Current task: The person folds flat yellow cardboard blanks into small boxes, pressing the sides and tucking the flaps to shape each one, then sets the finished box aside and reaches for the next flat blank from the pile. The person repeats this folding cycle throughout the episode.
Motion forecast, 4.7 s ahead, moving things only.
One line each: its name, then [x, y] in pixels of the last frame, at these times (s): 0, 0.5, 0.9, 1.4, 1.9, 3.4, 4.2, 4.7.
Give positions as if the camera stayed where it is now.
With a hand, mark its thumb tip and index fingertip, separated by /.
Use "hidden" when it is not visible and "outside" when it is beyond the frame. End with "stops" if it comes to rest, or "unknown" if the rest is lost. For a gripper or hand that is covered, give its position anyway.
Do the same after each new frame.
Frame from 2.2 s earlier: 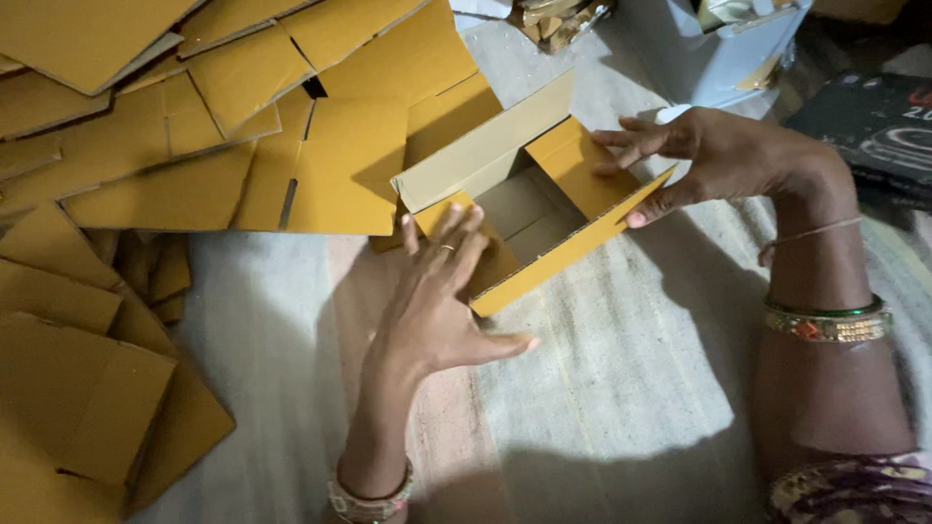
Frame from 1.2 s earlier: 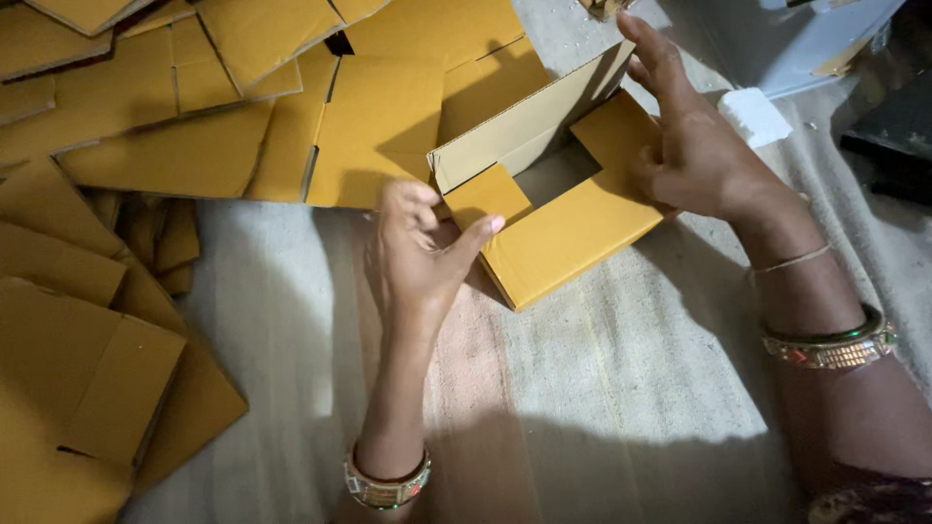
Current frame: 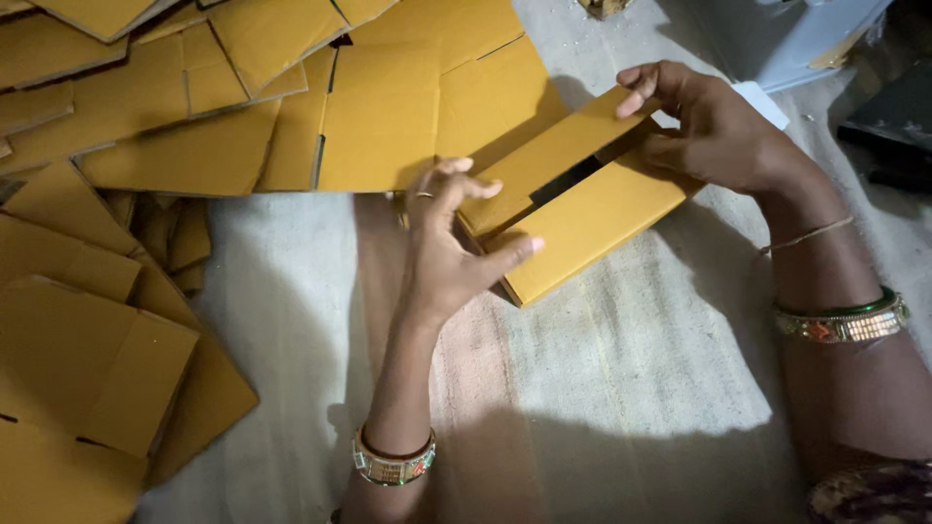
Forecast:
yellow cardboard box: [577, 189] [571, 192] [566, 193] [590, 150] [555, 158] [522, 158] [548, 155] [552, 157]
left hand: [536, 243]/[489, 190] [527, 243]/[505, 170] [524, 252]/[503, 177] [519, 218]/[422, 124] [490, 213]/[455, 163] [612, 195]/[588, 46] [533, 215]/[426, 107] [506, 199]/[479, 157]
right hand: [635, 150]/[621, 114] [622, 105]/[640, 102] [617, 104]/[646, 133] [675, 55]/[644, 68] [652, 65]/[629, 27] [622, 53]/[594, 49] [640, 47]/[601, 52] [643, 56]/[642, 24]

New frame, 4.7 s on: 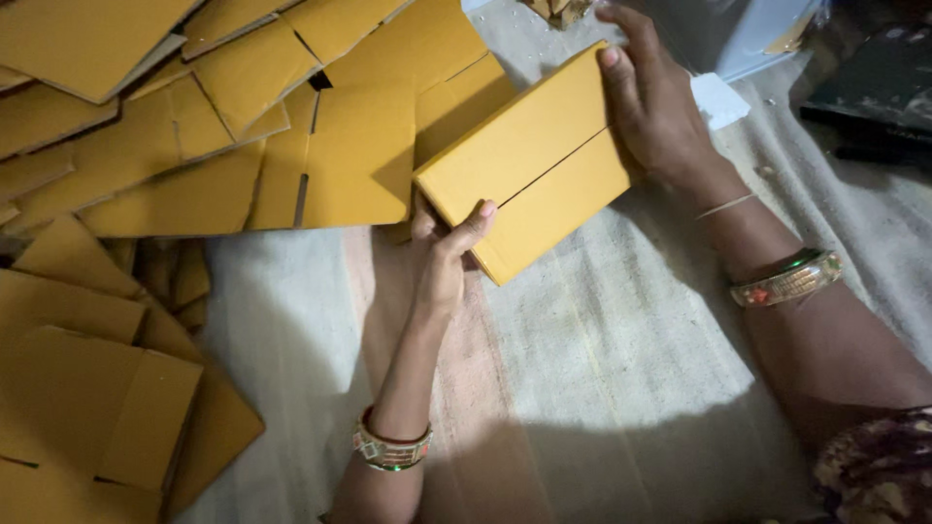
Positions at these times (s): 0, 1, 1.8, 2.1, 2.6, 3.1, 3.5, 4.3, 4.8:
yellow cardboard box: [532, 163] [518, 142] [528, 191] [539, 183] [528, 161] [510, 157] [521, 153] [532, 160] [517, 175]
left hand: [490, 208]/[461, 169] [501, 232]/[454, 184] [495, 232]/[532, 218] [504, 244]/[527, 228] [558, 297]/[500, 189] [627, 162]/[549, 48] [575, 204]/[492, 93] [499, 207]/[454, 161] [493, 209]/[468, 175]
right hand: [608, 57]/[604, 26] [648, 8]/outside [556, 127]/[530, 91] [585, 93]/[568, 91] [572, 89]/[552, 58] [568, 74]/[537, 41] [561, 78]/[537, 47] [582, 79]/[570, 27] [516, 197]/[529, 70]

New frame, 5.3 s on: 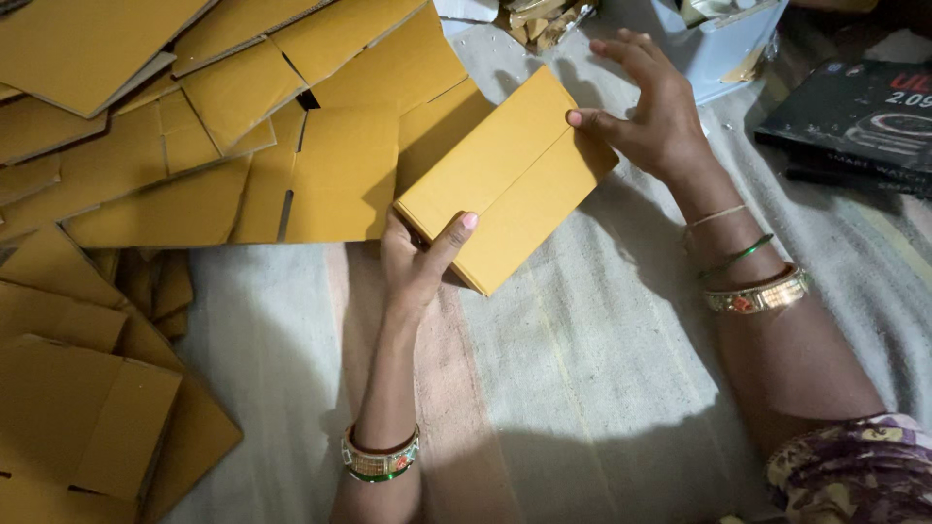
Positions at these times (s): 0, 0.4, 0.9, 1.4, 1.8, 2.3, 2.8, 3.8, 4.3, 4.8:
yellow cardboard box: [510, 178] [512, 179] [507, 161] [560, 186] [530, 172] [512, 171] [522, 172] [529, 184] stops
left hand: [469, 217]/[438, 188] [473, 226]/[436, 187] [486, 242]/[432, 193] [503, 233]/[508, 211] [529, 253]/[476, 188] [603, 218]/[529, 95] [559, 198]/[456, 120] [500, 223]/[442, 179] [493, 225]/[439, 170] [481, 219]/[444, 176]
right hand: [572, 123]/[598, 42] [578, 109]/[555, 119] [609, 76]/[572, 49] [600, 110]/[581, 90] [574, 110]/[562, 75] [559, 132]/[546, 108] [551, 130]/[541, 97] [583, 140]/[566, 78] [593, 84]/[567, 55] [587, 87]/[561, 61]

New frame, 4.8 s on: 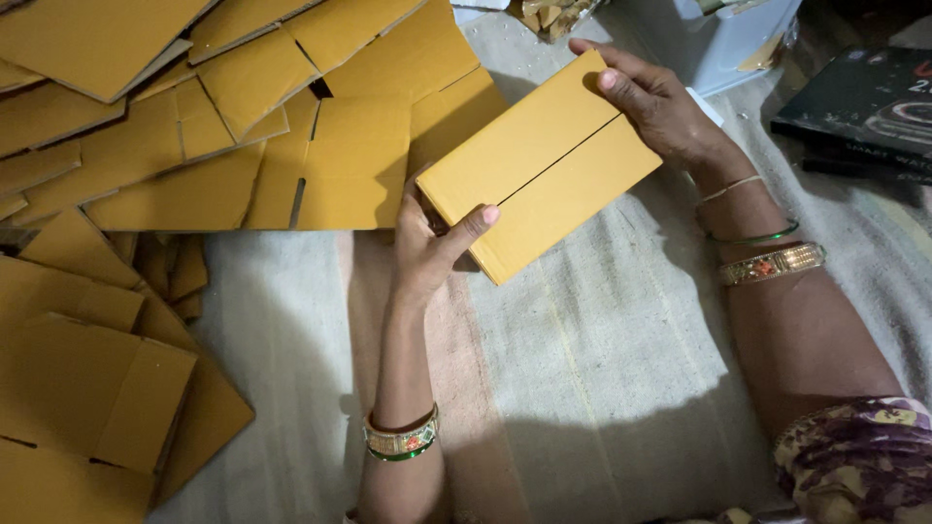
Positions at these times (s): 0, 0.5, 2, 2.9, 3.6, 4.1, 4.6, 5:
yellow cardboard box: [539, 167] [538, 167] [327, 193] hidden hidden hidden hidden hidden
yellow cardboard box blank: [335, 163] [335, 163] hidden [333, 157] [483, 138] [559, 148] [557, 159] [546, 175]
left hand: [490, 209]/[455, 166] [499, 209]/[459, 168] [353, 209]/[299, 163] [367, 206]/[346, 166] [375, 200]/[326, 185] [513, 248]/[417, 154] [519, 240]/[420, 159] [494, 251]/[488, 228]
right hand: [599, 77]/[574, 50] [471, 184]/[451, 132] outside [578, 80]/[576, 68] [662, 36]/[646, 33] outside [662, 34]/[627, 6] [589, 153]/[584, 50]

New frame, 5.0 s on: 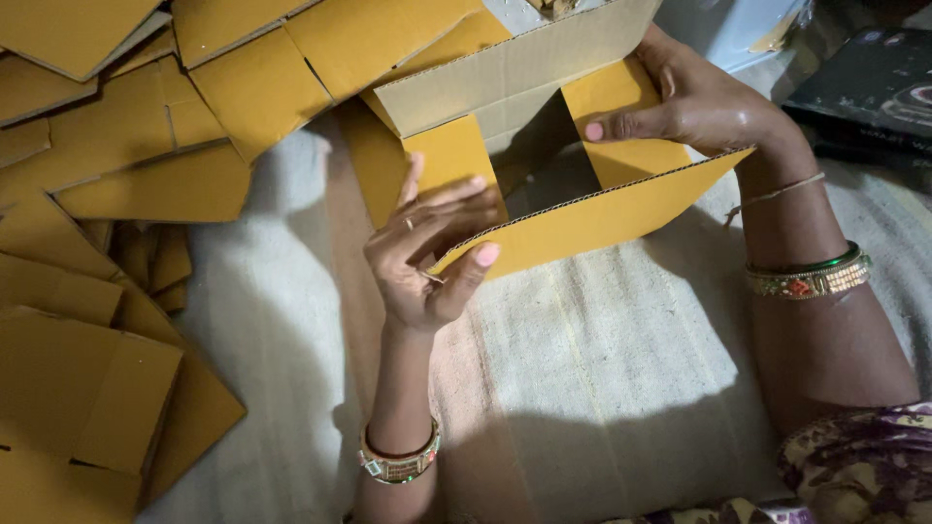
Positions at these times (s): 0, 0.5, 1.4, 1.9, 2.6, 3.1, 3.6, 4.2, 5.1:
left hand: [497, 239]/[490, 215] [458, 203]/[457, 177] [436, 190]/[396, 123] [431, 195]/[427, 152] [438, 193]/[437, 177] [444, 196]/[423, 134] [452, 183]/[423, 116] [458, 190]/[425, 125] [644, 174]/[538, 60]
right hand: [592, 137]/[588, 29] [637, 116]/[623, 11] [637, 130]/[617, 86] [638, 142]/[614, 112] [627, 142]/[609, 111] [440, 273]/[442, 155] [589, 88]/[616, 23] [477, 176]/[482, 86] [583, 97]/[578, 54]

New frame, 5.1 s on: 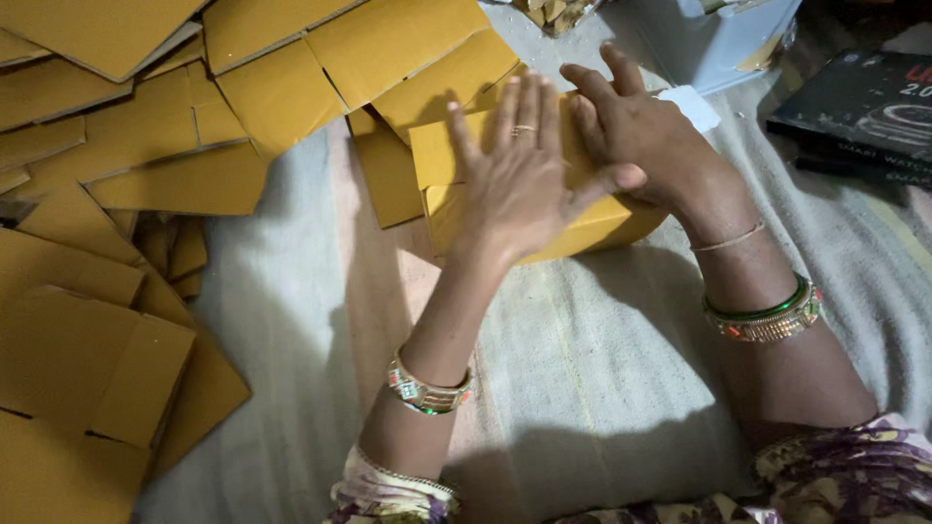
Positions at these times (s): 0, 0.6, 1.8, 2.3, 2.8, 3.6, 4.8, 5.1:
yellow cardboard box blank: [542, 175] [546, 178] [513, 124] [534, 161] [533, 165] [543, 168] [532, 155] [515, 154]
left hand: [636, 182]/[538, 75] [450, 176]/[460, 175] [462, 201]/[435, 159] [525, 243]/[501, 225] [478, 209]/[408, 159] [476, 206]/[457, 198] [480, 212]/[463, 176] [461, 203]/[440, 174]
right hand: [581, 110]/[578, 70] [594, 121]/[637, 85] [601, 166]/[574, 83] [620, 198]/[599, 157] [609, 151]/[615, 43] [596, 130]/[607, 122] [601, 72]/[583, 54] [603, 72]/[599, 15]

